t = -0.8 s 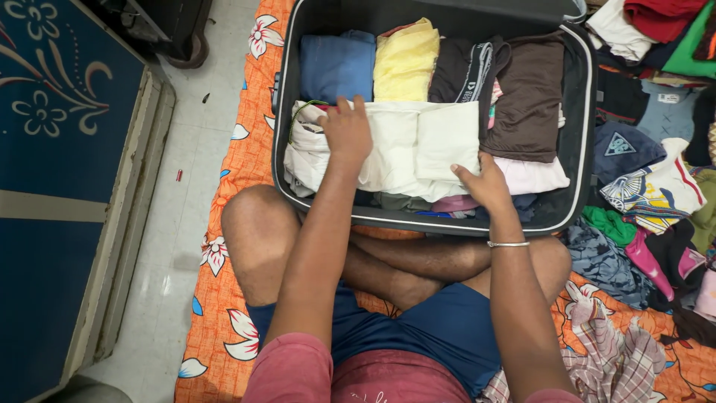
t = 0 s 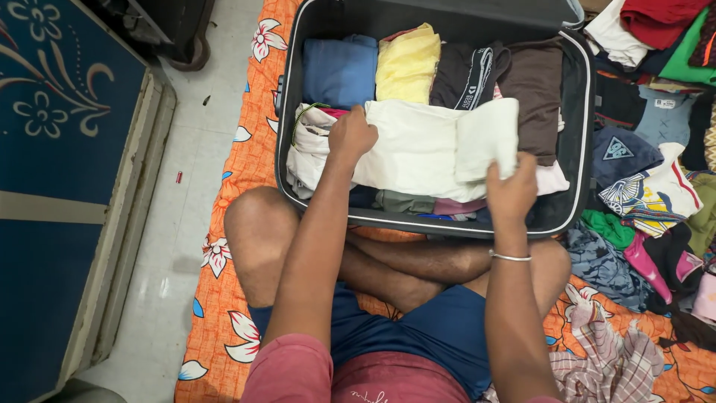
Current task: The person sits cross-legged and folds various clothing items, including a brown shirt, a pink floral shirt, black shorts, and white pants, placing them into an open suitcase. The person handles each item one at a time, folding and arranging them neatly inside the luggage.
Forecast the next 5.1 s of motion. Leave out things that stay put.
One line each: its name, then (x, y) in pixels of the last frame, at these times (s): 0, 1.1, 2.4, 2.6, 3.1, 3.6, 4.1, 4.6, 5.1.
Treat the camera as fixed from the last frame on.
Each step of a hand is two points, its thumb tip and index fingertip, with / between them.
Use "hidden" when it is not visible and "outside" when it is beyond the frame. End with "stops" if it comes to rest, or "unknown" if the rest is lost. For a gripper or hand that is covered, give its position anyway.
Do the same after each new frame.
white folded pants: (439, 146) (438, 149) (463, 188) (459, 205) (530, 185) (537, 196) (524, 188) (544, 185) (544, 185)
left hand: (367, 127)/(358, 118) (444, 156)/(450, 136) (466, 187)/(459, 158) (463, 212)/(445, 180) (406, 201)/(389, 173) (402, 203)/(387, 177) (413, 212)/(402, 191) (427, 277)/(427, 259) (437, 245)/(428, 234)
right hand: (493, 161)/(514, 155) (465, 167)/(466, 156) (478, 206)/(481, 178) (456, 230)/(473, 189) (530, 198)/(540, 173) (488, 205)/(503, 168) (502, 193)/(525, 163) (420, 231)/(437, 208) (418, 211)/(447, 192)

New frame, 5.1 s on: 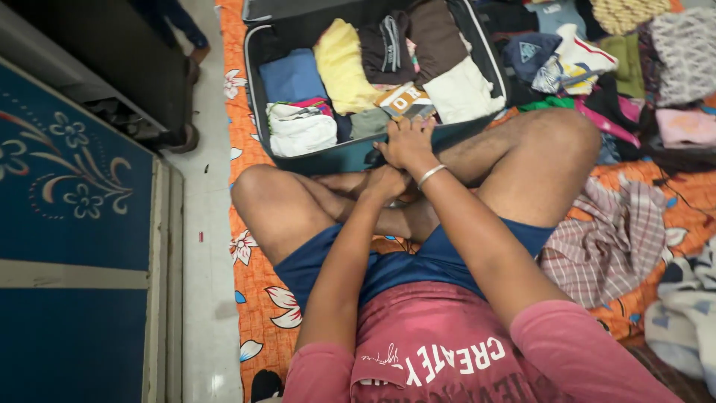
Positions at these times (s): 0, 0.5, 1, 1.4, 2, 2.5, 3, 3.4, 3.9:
blue and black patterned garment: (605, 149) (605, 149) (605, 149) (575, 137) (622, 78) (452, 75) (395, 102) (404, 82) (396, 88)
left hand: (412, 177)/(403, 174) (424, 200)/(413, 201) (423, 173)/(415, 176) (435, 174)/(425, 176) (437, 170)/(430, 171) (381, 156)/(373, 145) (382, 131)/(349, 109) (268, 119)/(267, 119) (396, 123)/(354, 89)
right hand: (376, 145)/(393, 123) (371, 140)/(388, 119) (433, 127)/(428, 115) (558, 132)/(570, 138) (709, 45)/(695, 64) outside (442, 47)/(432, 61) (521, 36)/(510, 50) (463, 41)/(447, 49)

